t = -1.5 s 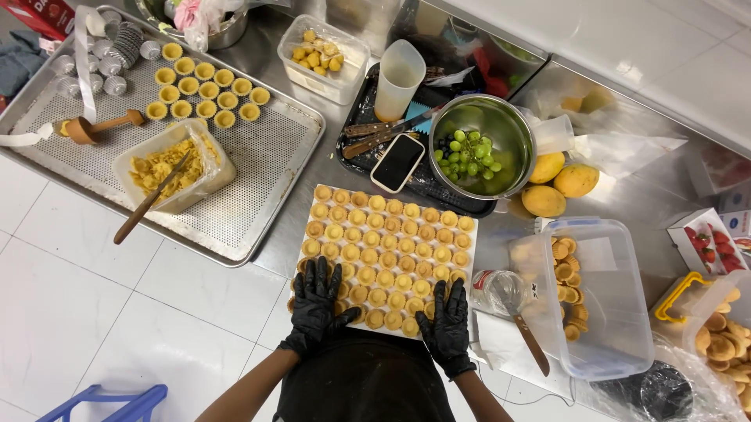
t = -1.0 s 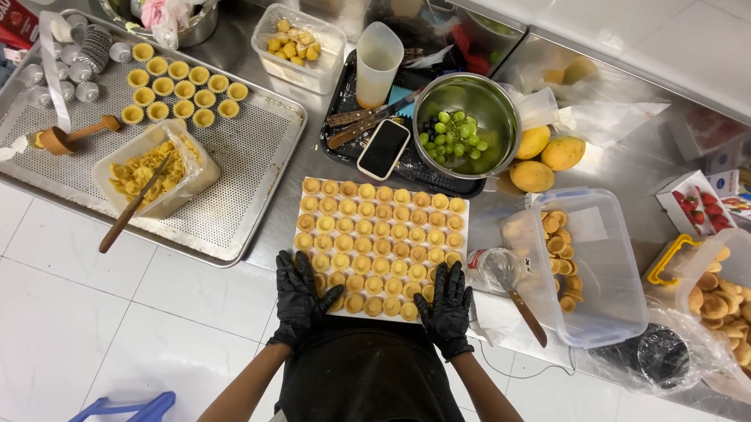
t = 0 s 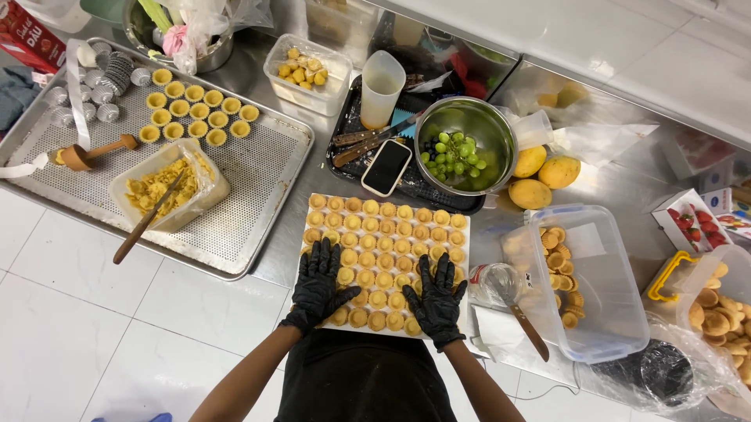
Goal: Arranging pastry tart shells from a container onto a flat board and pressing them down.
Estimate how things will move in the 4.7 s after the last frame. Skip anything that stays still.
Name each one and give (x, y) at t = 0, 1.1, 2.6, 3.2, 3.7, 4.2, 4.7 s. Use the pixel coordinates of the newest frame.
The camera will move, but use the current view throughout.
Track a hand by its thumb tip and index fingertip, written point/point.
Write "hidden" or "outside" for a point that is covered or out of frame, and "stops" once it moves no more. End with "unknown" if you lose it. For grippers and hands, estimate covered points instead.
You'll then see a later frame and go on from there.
left hand: (357, 290)/(334, 244) (397, 269)/(391, 230) (396, 273)/(382, 226) (397, 273)/(384, 227) (399, 273)/(386, 233) (401, 270)/(388, 233) (394, 274)/(382, 234)
right hand: (404, 288)/(425, 257) (391, 247)/(403, 218) (382, 231)/(392, 210) (357, 227)/(369, 205) (336, 225)/(349, 199) (320, 226)/(327, 196) (317, 228)/(321, 199)

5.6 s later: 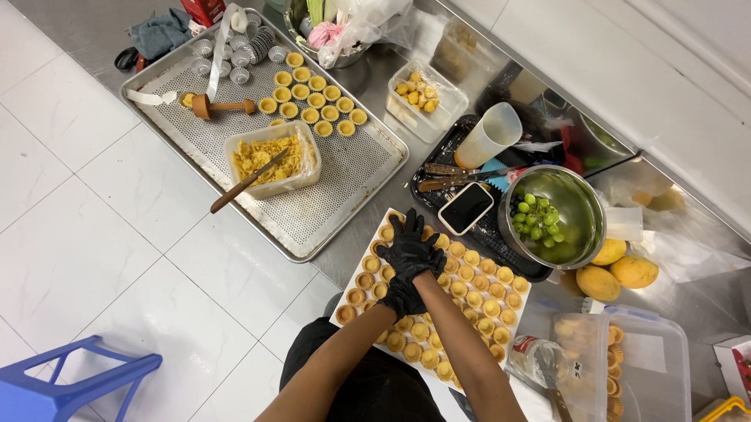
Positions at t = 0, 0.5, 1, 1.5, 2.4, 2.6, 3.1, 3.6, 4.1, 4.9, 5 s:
left hand: (366, 353)/(375, 312) (442, 326)/(449, 295) unknown
right hand: (377, 251)/(394, 216) (372, 262)/(396, 216) (363, 278)/(382, 224) (357, 289)/(375, 237) (450, 366)/(480, 341) (446, 358)/(470, 333) (453, 359)/(473, 334) (469, 379)/(500, 358) (467, 377)/(498, 357) (477, 334)/(501, 320) (480, 332)/(505, 317)

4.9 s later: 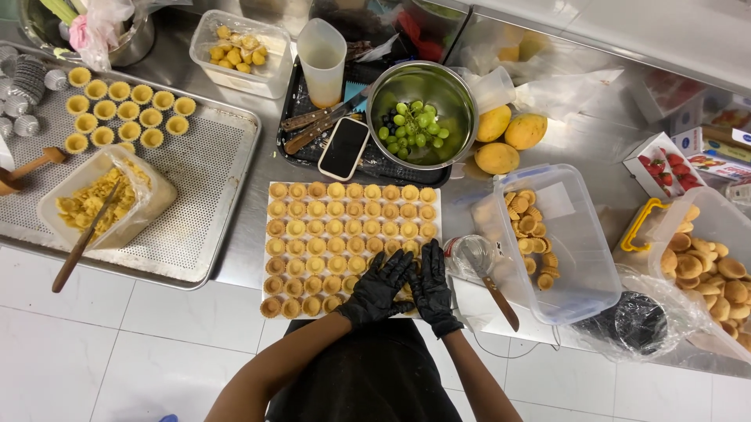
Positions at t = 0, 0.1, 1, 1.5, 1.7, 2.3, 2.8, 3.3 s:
left hand: (412, 304)/(412, 262) (411, 302)/(411, 259) (355, 256)/(332, 220) (355, 259)/(331, 223) (355, 259)/(332, 223) (332, 283)/(308, 247) (333, 283)/(310, 248) (278, 237)/(266, 207)
right hand: (411, 271)/(426, 246) (411, 268)/(426, 243) (394, 243)/(415, 215) (397, 226)/(420, 198) (395, 221)/(417, 194) (378, 278)/(393, 248) (377, 278)/(390, 249) (462, 248)/(464, 222)

